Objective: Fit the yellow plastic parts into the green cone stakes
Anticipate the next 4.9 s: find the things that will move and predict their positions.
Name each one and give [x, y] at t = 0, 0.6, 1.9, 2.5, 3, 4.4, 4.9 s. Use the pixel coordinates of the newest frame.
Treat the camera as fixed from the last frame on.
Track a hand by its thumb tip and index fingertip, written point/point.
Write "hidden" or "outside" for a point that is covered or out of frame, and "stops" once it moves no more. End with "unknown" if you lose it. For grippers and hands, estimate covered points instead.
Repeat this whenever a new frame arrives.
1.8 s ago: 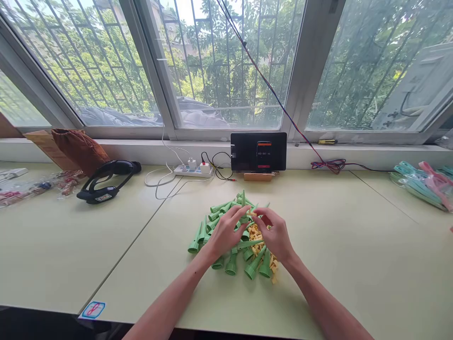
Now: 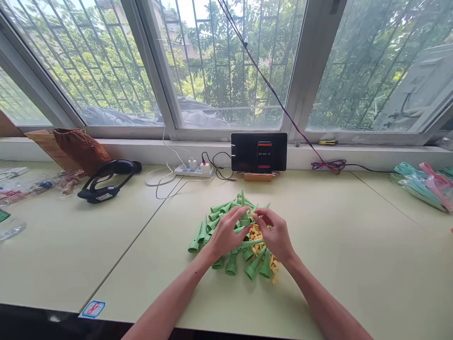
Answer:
right hand: [256, 217]/[253, 215] [256, 215]/[255, 223] [256, 216]/[254, 216] [256, 216]/[254, 223] [255, 217]/[253, 215] [256, 216]/[256, 224] [255, 217]/[253, 217]

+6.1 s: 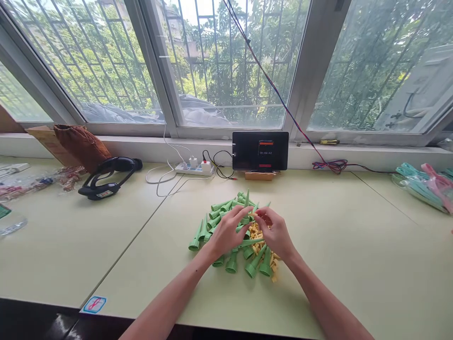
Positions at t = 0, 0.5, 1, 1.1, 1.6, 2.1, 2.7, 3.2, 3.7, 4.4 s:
right hand: [256, 215]/[255, 218] [257, 215]/[257, 224] [256, 215]/[256, 221] [255, 216]/[255, 218] [256, 216]/[255, 221] [257, 216]/[261, 229] [255, 216]/[254, 221] [255, 216]/[256, 223] [256, 216]/[256, 224] [255, 216]/[258, 226]

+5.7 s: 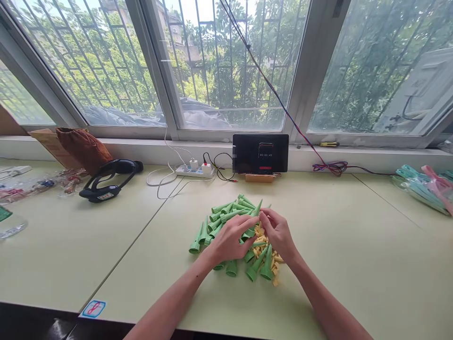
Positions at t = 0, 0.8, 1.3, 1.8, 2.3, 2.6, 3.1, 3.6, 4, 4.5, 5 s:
green cone stake: [256, 212] [261, 218] [283, 208] [284, 210] [280, 210] stops
small yellow plastic valve: [260, 218] hidden hidden hidden hidden hidden hidden [286, 212] stops
left hand: [254, 236]/[264, 221] [252, 234]/[261, 219] [251, 228]/[256, 218] stops
right hand: [261, 214]/[257, 217] [264, 212]/[262, 219] [285, 202]/[284, 210] [282, 203]/[284, 212] [280, 207]/[279, 207] [280, 208]/[280, 204] [268, 213]/[266, 215] [261, 221]/[257, 214] [261, 222]/[256, 216] [260, 222]/[258, 217] [262, 221]/[260, 220]

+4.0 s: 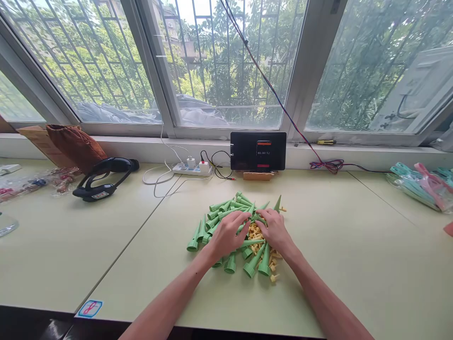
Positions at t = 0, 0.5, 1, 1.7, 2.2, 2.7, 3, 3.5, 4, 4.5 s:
green cone stake: [258, 218] [258, 218] [257, 217] [255, 212] [250, 217] [252, 214] [254, 213] [248, 203] [241, 204] [240, 203]
left hand: [248, 223]/[253, 218] [248, 224]/[253, 218] [248, 224]/[253, 218] [248, 222]/[255, 209] [246, 222]/[254, 212] [246, 219]/[249, 209] [247, 220]/[252, 212] [245, 210]/[243, 212] stops
right hand: [259, 220]/[254, 214] [258, 220]/[256, 215] [259, 219]/[257, 218] [258, 214]/[254, 207] [251, 222]/[247, 213] [260, 214]/[260, 208] [259, 214]/[262, 202] [256, 220]/[255, 222] stops

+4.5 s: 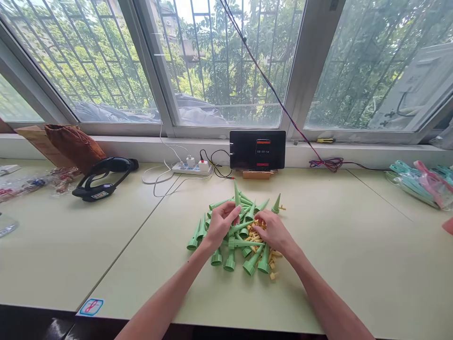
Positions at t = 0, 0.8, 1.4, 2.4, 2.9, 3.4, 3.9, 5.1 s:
green cone stake: [237, 200] [238, 201] [239, 201] [245, 204] [248, 207] stops
small yellow plastic valve: hidden hidden [257, 232] [257, 211] [255, 211] stops
left hand: [242, 207]/[240, 213] [242, 208]/[242, 212] [243, 208]/[240, 214] [249, 214]/[249, 210] [251, 218]/[247, 211] stops
right hand: [255, 224]/[255, 224] [257, 237]/[257, 237] [255, 235]/[255, 240] [259, 212]/[258, 211] [255, 214]/[253, 214] stops

